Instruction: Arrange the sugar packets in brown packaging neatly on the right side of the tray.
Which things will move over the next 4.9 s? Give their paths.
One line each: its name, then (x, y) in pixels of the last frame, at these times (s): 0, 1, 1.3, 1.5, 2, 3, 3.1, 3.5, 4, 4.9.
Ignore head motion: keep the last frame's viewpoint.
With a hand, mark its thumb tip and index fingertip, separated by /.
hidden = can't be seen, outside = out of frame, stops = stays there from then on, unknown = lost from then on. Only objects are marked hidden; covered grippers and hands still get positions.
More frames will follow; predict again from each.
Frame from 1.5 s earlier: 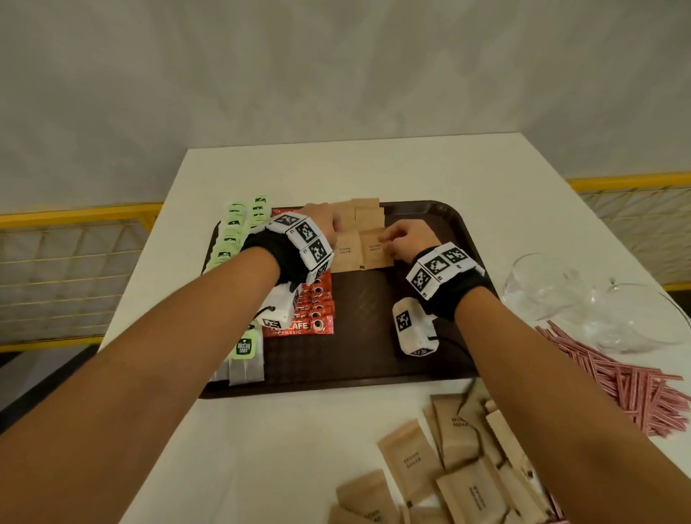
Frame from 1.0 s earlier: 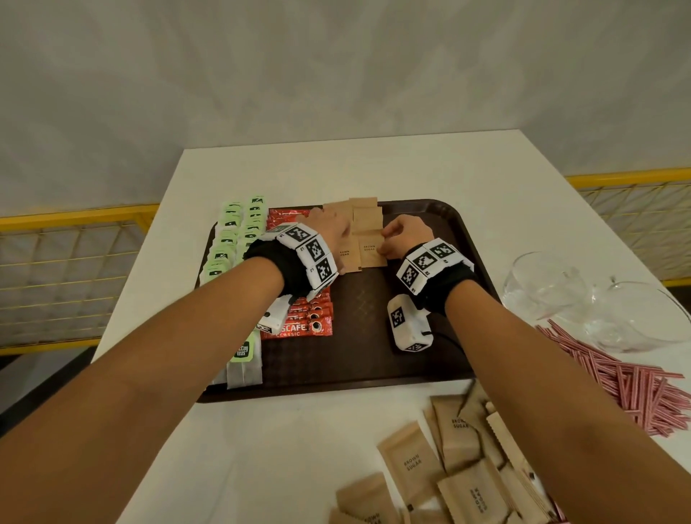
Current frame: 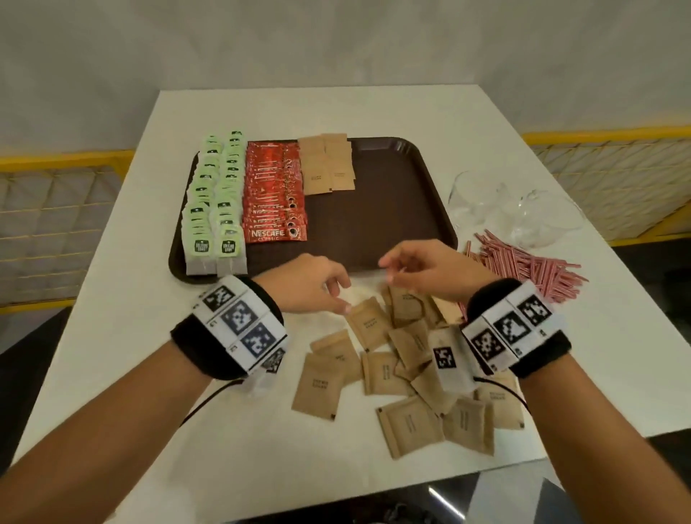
brown sugar packet: (368, 322) (337, 252) (321, 196) (322, 181) (320, 182) (322, 185) (323, 185) (320, 187) stops
brown sugar packet: hidden (399, 268) (369, 209) (356, 179) (347, 180) (346, 183) stops
brown sugar packet: (320, 386) (320, 386) (320, 386) (320, 386) (320, 386) (320, 386) (320, 386) (320, 386) (319, 380) (297, 260)
brown sugar packet: (338, 353) (338, 353) (338, 353) (338, 353) (338, 353) (338, 353) (338, 353) (338, 353) (335, 348) (341, 272)
left hand: (355, 309)/(351, 286) (328, 248)/(333, 235) (308, 192)/(310, 184) (311, 173)/(310, 168) (314, 172)/(309, 168) (322, 196)/(324, 164) (323, 195)/(325, 162) (349, 203)/(346, 175) (323, 403)/(321, 331) (288, 262)/(295, 247)
right hand: (383, 278)/(376, 268) (401, 259)/(390, 252) (374, 208)/(369, 198) (361, 179)/(360, 167) (347, 181)/(348, 170) (348, 179)/(353, 167) (348, 181)/(354, 170) (336, 191)/(340, 187) (334, 369)/(314, 323) (347, 277)/(346, 260)

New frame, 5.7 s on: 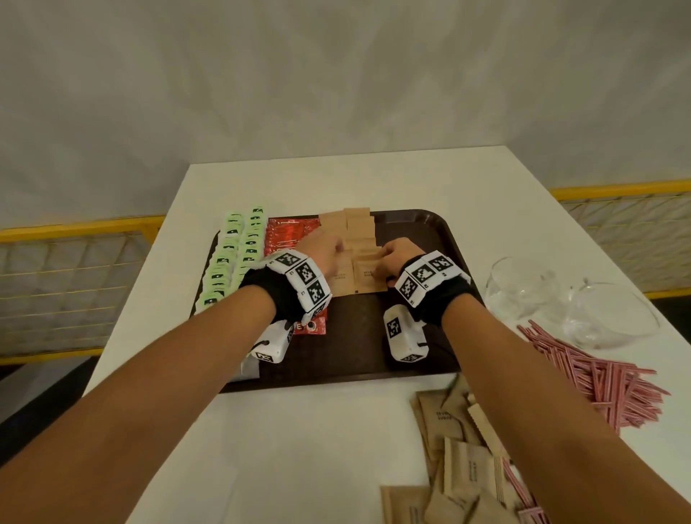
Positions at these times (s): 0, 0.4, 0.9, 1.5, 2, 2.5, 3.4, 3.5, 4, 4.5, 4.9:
brown sugar packet: (342, 277) (346, 277) (345, 277) (343, 295) (343, 295) (343, 295) hidden hidden hidden hidden hidden
brown sugar packet: (369, 273) (371, 274) (369, 275) (372, 292) (372, 292) (372, 292) hidden hidden hidden hidden hidden
brown sugar packet: (405, 506) (405, 506) (405, 506) (405, 506) (387, 478) (346, 423) (346, 289) (348, 287) (349, 294) stops
brown sugar packet: (471, 471) (471, 471) (471, 471) (471, 471) (450, 464) (432, 427) (380, 290) (381, 286) (380, 288) (372, 289) (373, 292)
left hand: (334, 264)/(340, 247) (347, 295)/(340, 260) (345, 296)/(342, 255) (422, 517)/(418, 452) outside/(387, 462) (329, 453)/(354, 411) (345, 277)/(352, 269) (344, 274)/(349, 265) (351, 315)/(350, 273) (344, 311)/(345, 268) (378, 316)/(371, 266)
right hand: (371, 276)/(373, 259) (374, 275)/(377, 260) (376, 267)/(380, 251) (431, 412)/(425, 386) (448, 490)/(441, 427) (416, 416)/(414, 389) (389, 294)/(381, 276) (387, 288)/(382, 271) (385, 280)/(382, 275) (374, 281)/(378, 272) (381, 276)/(390, 266)

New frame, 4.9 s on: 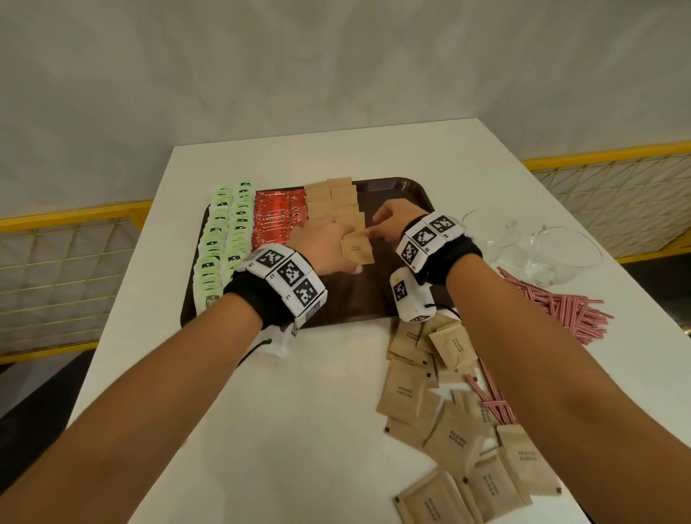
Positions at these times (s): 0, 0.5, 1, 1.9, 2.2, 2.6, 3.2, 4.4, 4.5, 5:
brown sugar packet: (403, 391) (409, 386) (386, 379) (336, 292) (333, 292) (336, 300) (347, 307) (334, 265) stops
brown sugar packet: hidden hidden (427, 347) (424, 345) (421, 335) (413, 328) (405, 346) (357, 256) stops
left hand: (363, 266)/(355, 224) (419, 414)/(405, 352) (387, 390)/(382, 356) (338, 308)/(334, 265) (334, 298)/(338, 284) (340, 308)/(349, 289) (343, 315)/(349, 297) (345, 255)/(333, 232) (352, 274)/(341, 240) (347, 275)/(340, 247)
right hand: (364, 233)/(372, 225) (446, 339)/(435, 323) (430, 364)/(423, 319) (423, 353)/(423, 326) (413, 330)/(401, 322) (407, 313)/(409, 311) (398, 326)/(395, 330) (360, 246)/(360, 243) stops

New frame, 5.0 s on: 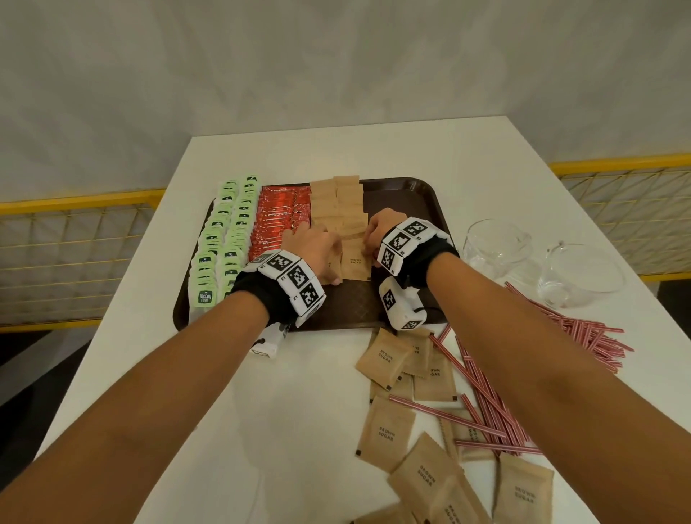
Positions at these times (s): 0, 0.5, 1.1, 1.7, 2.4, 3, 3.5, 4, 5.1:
brown sugar packet: (384, 358) (384, 358) (384, 358) (353, 380) (323, 285) (335, 271) (334, 285) (328, 282) (331, 274)
brown sugar packet: (417, 351) (417, 351) (417, 351) (395, 353) (388, 280) (362, 267) stops
left hand: (343, 279)/(339, 249) (343, 274)/(342, 244) (389, 353)/(378, 321) (350, 393)/(345, 353) (309, 279)/(318, 266) (327, 262)/(328, 253) (339, 296)/(335, 264) (342, 275)/(334, 246) (335, 287)/(334, 252)
right hand: (362, 249)/(365, 245) (375, 240)/(374, 242) (406, 326)/(405, 326) (398, 381)/(409, 339) (381, 283)/(392, 271) (362, 247)/(358, 246) (366, 251)/(359, 250) (364, 256)/(361, 251) (366, 255)/(365, 245)

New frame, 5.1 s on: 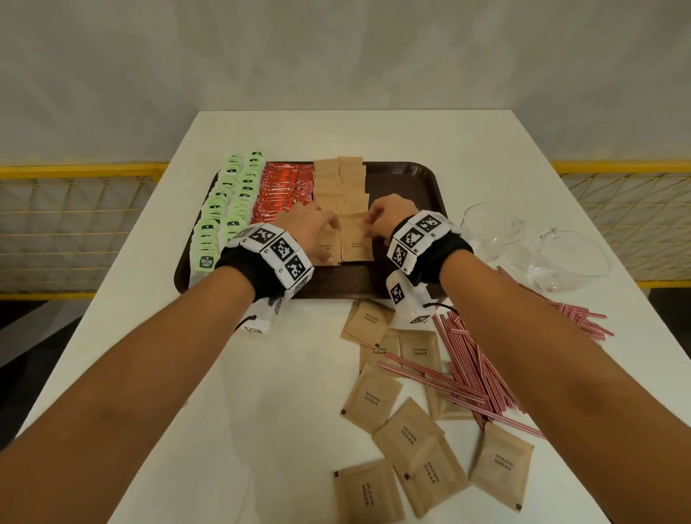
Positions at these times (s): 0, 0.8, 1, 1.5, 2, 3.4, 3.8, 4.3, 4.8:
brown sugar packet: (367, 323) (367, 323) (359, 327) (356, 314) (310, 251) (329, 254) (328, 251) (324, 257) (324, 257)
brown sugar packet: (379, 352) (379, 348) (379, 347) (379, 344) (350, 282) (355, 256) stops
brown sugar packet: (371, 399) (371, 399) (371, 399) (371, 399) (371, 399) (371, 399) (371, 399) (369, 401) (356, 382)
brown sugar packet: (419, 351) (419, 351) (419, 351) (419, 351) (419, 351) (419, 351) (419, 351) (378, 348) (371, 334)
left hand: (333, 260)/(334, 227) (357, 346)/(354, 331) (355, 351)/(351, 308) (347, 329)/(347, 313) (305, 249)/(305, 248) (329, 271)/(330, 248) (355, 273)/(354, 246) (378, 411)/(370, 359) (352, 377)/(350, 338)
right hand: (364, 231)/(364, 223) (374, 344)/(377, 317) (369, 351)/(373, 317) (370, 329)/(367, 293) (357, 285)/(351, 279) (364, 258)/(369, 242) (369, 246)/(376, 230) (378, 373)/(378, 326) (380, 352)/(376, 320)

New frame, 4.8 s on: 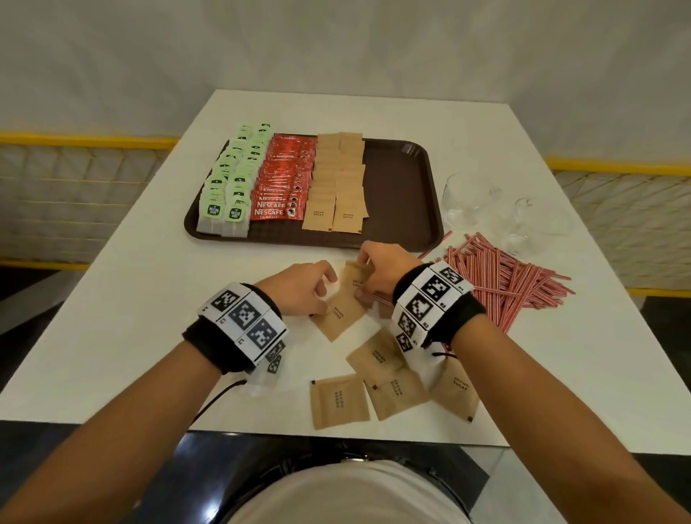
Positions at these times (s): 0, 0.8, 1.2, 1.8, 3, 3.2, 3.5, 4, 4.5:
brown sugar packet: (338, 313) (318, 239) (323, 222) (325, 225) (321, 217) stops
brown sugar packet: (355, 280) (360, 236) (351, 225) (352, 224) (346, 216) stops
brown sugar packet: (419, 333) (419, 333) (419, 333) (419, 333) (419, 333) (419, 333) (419, 333) (410, 314) (405, 312)
left hand: (334, 309)/(336, 280) (304, 240)/(309, 229) (314, 218)/(312, 201) (325, 240)/(326, 212) (327, 225)/(332, 198) (348, 236)/(353, 210) (398, 294)/(394, 267) (388, 280)/(383, 266) (384, 301)/(378, 270)
right hand: (361, 292)/(360, 266) (362, 232)/(359, 222) (352, 221)/(350, 212) (354, 215)/(352, 209) (365, 201)/(364, 195) (370, 198)/(373, 194) (398, 262)/(399, 253) (405, 312)/(405, 283) (401, 323)/(398, 286)

